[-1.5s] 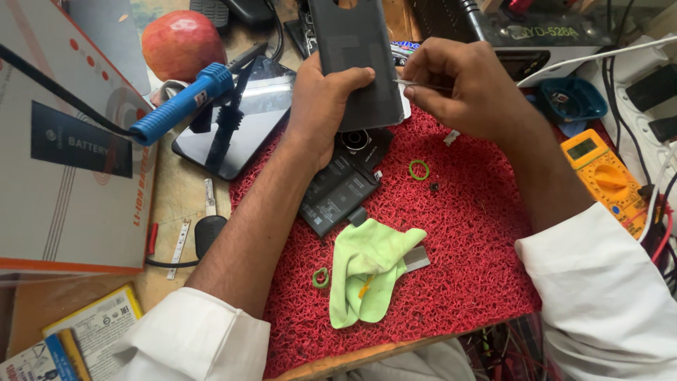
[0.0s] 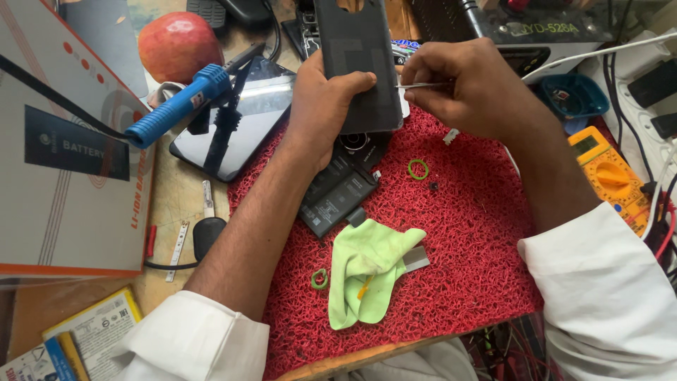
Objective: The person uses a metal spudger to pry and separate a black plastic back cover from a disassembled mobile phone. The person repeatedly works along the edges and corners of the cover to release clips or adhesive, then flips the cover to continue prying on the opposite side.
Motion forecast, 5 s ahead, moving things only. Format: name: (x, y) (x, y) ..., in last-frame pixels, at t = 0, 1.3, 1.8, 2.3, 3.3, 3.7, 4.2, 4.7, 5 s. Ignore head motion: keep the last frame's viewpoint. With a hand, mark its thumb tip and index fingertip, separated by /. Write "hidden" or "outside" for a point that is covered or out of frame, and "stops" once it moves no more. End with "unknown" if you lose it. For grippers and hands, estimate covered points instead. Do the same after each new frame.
right hand: (409, 97)/(409, 82) (408, 89)/(404, 77) (408, 91)/(407, 79) (408, 91)/(408, 77) (410, 89)/(409, 76) (412, 93)/(411, 79) (411, 94)/(412, 79) (414, 82)/(417, 67) (409, 85)/(408, 68)

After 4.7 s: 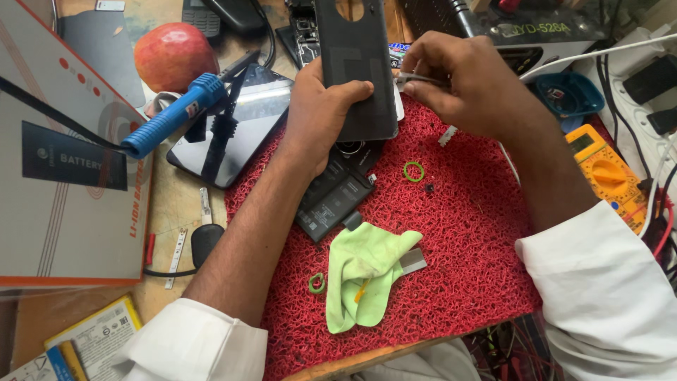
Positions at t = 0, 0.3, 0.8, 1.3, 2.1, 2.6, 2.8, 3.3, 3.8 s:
right hand: (407, 87)/(409, 72) (401, 90)/(400, 73) (408, 92)/(411, 75) (410, 98)/(406, 81) (409, 97)/(414, 79) (407, 92)/(411, 75) (409, 95)/(410, 78) (410, 97)/(408, 80) (413, 99)/(416, 83)

